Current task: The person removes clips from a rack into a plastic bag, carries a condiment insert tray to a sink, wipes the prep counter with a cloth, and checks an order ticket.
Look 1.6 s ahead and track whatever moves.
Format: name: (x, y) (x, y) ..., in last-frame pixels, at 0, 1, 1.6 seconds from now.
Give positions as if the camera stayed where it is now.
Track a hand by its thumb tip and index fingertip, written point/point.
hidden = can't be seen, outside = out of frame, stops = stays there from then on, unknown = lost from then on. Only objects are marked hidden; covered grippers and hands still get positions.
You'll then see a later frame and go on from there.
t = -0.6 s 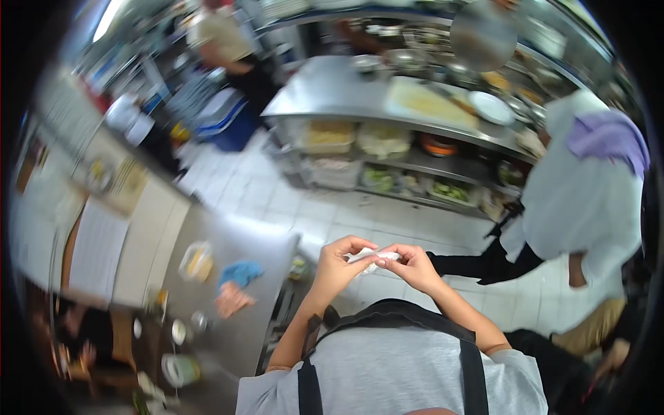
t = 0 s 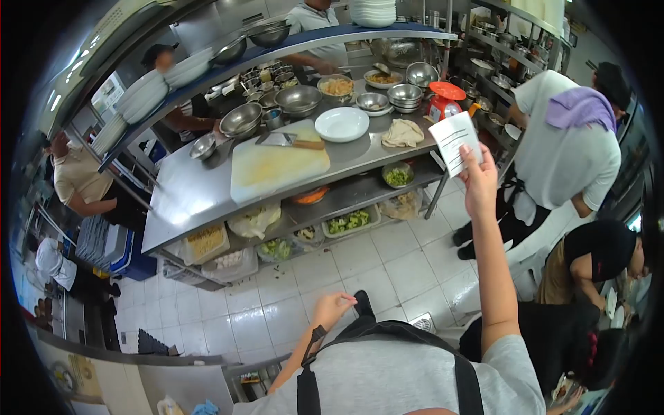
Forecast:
left hand: (354, 302)/(351, 302) (371, 177)/(367, 182) (371, 187)/(368, 191)
right hand: (466, 148)/(465, 143) outside (378, 70)/(375, 72)

